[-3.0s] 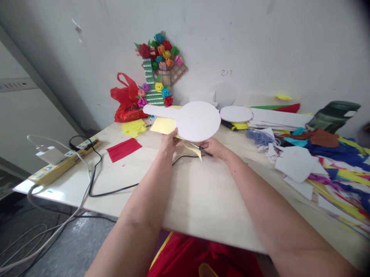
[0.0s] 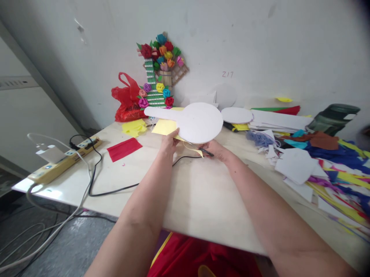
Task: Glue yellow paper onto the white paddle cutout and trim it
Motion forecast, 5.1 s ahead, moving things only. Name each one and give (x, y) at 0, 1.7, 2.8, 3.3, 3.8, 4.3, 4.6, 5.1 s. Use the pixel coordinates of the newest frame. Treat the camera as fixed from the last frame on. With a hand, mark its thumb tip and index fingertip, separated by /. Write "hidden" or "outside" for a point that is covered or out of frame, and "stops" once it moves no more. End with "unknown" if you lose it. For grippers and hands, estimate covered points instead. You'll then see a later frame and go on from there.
white paddle cutout with yellow paper: (190, 122) (190, 122) (190, 122) (188, 121) (187, 122) (186, 123) (180, 121) (179, 118)
black-handled scissors: (201, 149) hidden (199, 149) (198, 149) (197, 149) (199, 148) (201, 150) (223, 134)

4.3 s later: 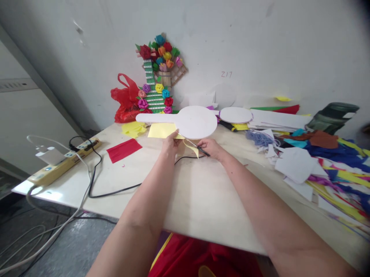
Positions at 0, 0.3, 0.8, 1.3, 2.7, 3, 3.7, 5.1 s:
white paddle cutout with yellow paper: (186, 123) (180, 121) (178, 119) (187, 116) (180, 117) (181, 117) (183, 118) (179, 117)
black-handled scissors: (198, 148) (201, 150) (223, 134) (219, 131) (208, 134) (207, 133) (207, 131) hidden
left hand: (178, 131)/(177, 129) (174, 130)/(171, 127) (173, 129)/(169, 125) (185, 131)/(184, 129) (185, 133)/(184, 130) (186, 133)/(186, 131) (186, 135)/(187, 131) (184, 134)/(184, 131)
right hand: (196, 150)/(197, 148) (199, 154)/(197, 151) (219, 138)/(218, 138) (209, 131)/(212, 131) (203, 130)/(202, 135) (201, 132)/(203, 135) (203, 131)/(206, 133) unknown

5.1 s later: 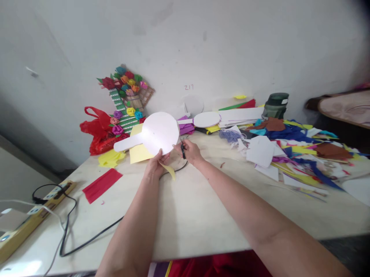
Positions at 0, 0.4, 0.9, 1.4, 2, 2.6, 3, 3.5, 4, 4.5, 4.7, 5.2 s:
black-handled scissors: hidden (182, 143) (182, 142) (184, 140) (184, 140) (185, 138) (187, 139) (188, 138) (189, 138) (190, 138) (191, 137) (193, 136)

